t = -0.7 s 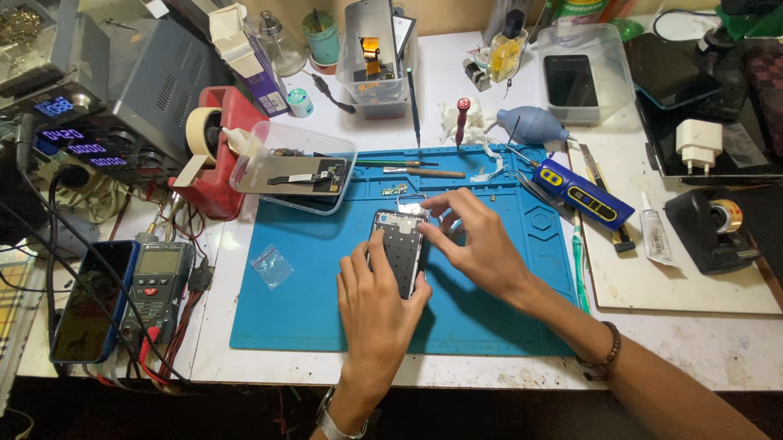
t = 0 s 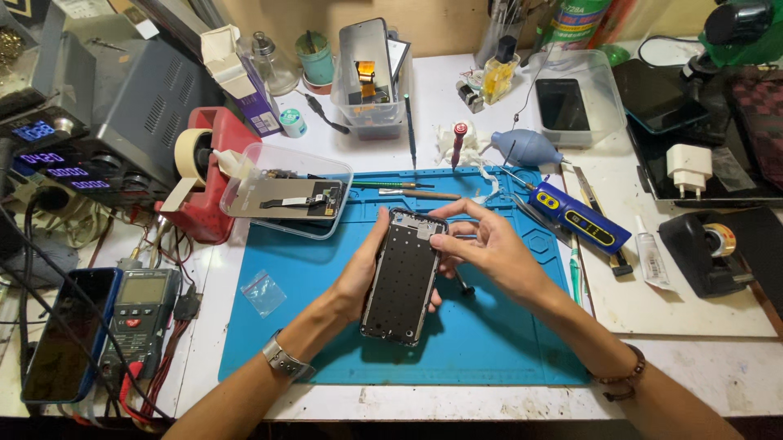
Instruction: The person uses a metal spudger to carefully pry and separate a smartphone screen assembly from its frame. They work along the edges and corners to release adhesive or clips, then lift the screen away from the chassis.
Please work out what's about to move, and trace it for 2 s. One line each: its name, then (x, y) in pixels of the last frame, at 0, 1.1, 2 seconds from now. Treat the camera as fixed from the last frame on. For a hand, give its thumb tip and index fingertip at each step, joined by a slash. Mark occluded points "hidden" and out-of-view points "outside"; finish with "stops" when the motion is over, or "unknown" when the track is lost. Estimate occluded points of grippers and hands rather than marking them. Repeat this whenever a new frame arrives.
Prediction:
black smartphone chassis frame: (403, 277) (399, 296) (402, 298)
left hand: (382, 220)/(448, 259) (386, 231)/(441, 282) (388, 231)/(444, 278)
right hand: (433, 243)/(431, 217) (434, 247)/(433, 251) (431, 249)/(432, 253)

